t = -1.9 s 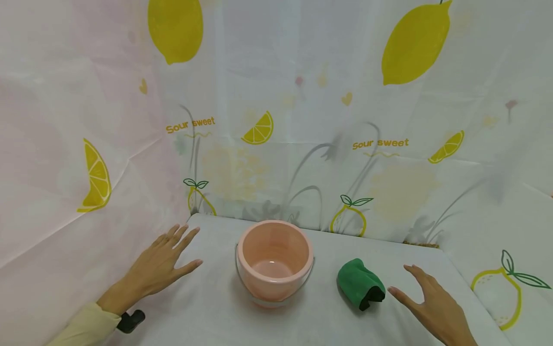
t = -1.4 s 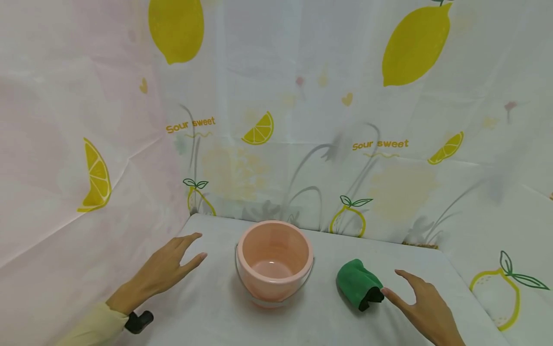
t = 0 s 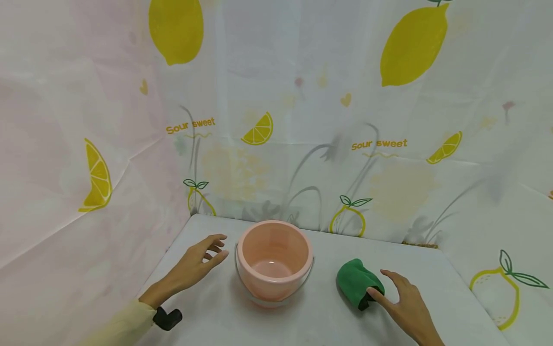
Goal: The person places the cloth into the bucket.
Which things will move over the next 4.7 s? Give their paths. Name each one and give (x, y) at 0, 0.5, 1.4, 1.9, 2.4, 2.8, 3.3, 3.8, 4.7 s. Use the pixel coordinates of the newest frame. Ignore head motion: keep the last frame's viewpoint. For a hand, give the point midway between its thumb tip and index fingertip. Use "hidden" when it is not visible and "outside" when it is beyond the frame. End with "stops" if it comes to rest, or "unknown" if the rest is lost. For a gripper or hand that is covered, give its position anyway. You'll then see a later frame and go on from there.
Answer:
green cloth: (359, 284) (359, 284) (356, 282) (354, 281) (353, 281) (352, 280) (355, 279) (357, 276) (356, 271)
left hand: (223, 245) (232, 244) (241, 244) stops
right hand: (371, 281) (363, 279) (353, 278) (350, 281) (349, 283) (350, 283) (353, 281) (356, 278) (355, 273)

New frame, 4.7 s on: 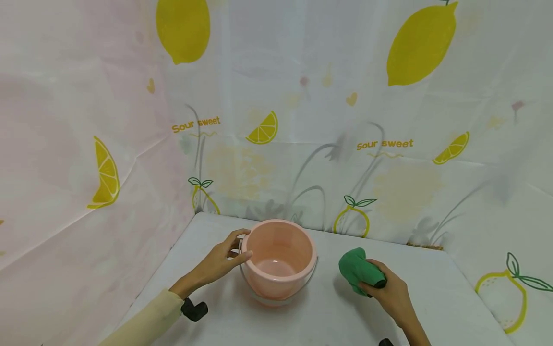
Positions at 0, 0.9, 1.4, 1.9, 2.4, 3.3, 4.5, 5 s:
green cloth: (360, 271) (358, 265) (356, 261) (353, 258) (349, 254) hidden (325, 241) (321, 238)
right hand: (358, 273) (356, 266) (354, 262) (351, 258) (348, 255) unknown

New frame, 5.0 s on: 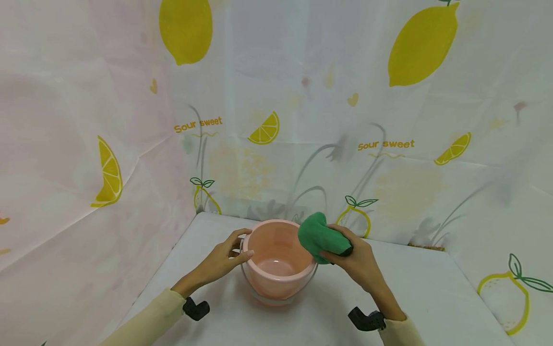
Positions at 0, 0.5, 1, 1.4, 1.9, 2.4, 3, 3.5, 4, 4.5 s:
green cloth: (322, 238) (315, 235) (307, 236) (300, 238) (293, 241) (286, 246) (282, 249) (277, 252) (275, 256) (272, 262)
right hand: (320, 241) (313, 238) (304, 239) (298, 241) (290, 243) (284, 246) (280, 250) (276, 254) stops

